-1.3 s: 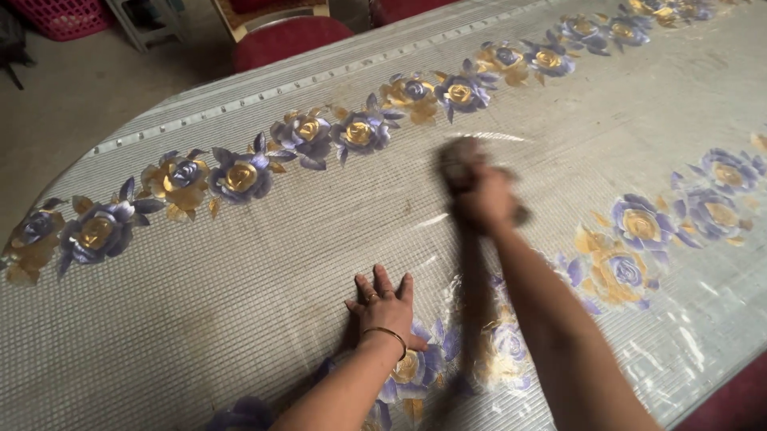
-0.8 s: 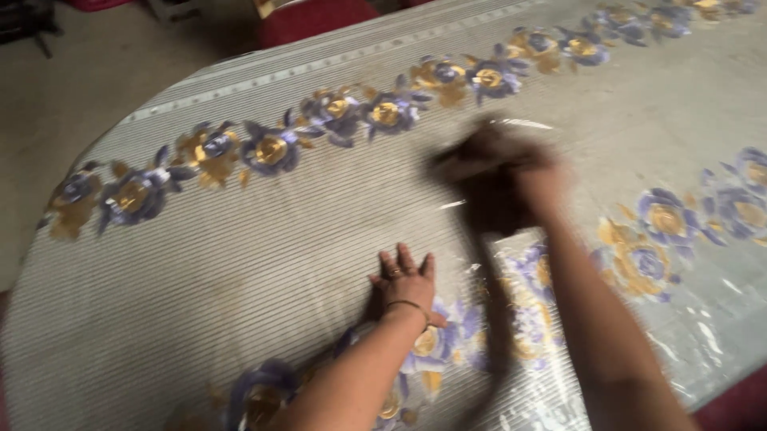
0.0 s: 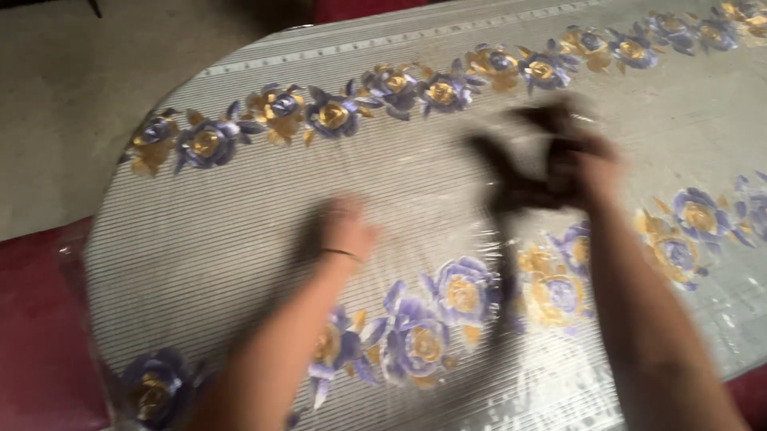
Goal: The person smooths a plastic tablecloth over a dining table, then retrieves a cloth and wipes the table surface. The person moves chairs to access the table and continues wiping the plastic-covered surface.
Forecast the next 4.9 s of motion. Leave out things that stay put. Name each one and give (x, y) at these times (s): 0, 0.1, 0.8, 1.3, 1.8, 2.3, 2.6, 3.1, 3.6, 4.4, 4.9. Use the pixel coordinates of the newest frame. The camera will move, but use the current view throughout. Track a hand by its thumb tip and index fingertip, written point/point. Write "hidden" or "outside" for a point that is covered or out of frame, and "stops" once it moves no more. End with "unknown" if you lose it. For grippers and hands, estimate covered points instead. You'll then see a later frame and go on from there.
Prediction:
brown wiping cloth: (563, 138) (647, 177) (425, 192) (266, 235) (492, 219) (197, 383) (215, 336) (472, 298) outside (258, 409) outside
left hand: (379, 228)/(359, 199) (264, 225)/(243, 215) (151, 270)/(136, 251) (117, 297)/(115, 304) (185, 248)/(174, 238) (213, 281)/(188, 258) (177, 276)/(166, 244) (240, 335)/(224, 297) (240, 335)/(224, 294) (236, 337)/(226, 299) (230, 347)/(224, 310)
right hand: (563, 153)/(568, 146) (606, 187)/(615, 173) (451, 216)/(451, 202) (282, 280)/(282, 265) (493, 247)/(495, 225) (201, 408)/(196, 391) (257, 374)/(255, 344) (457, 326)/(471, 305) outside (222, 430)/(212, 412) outside

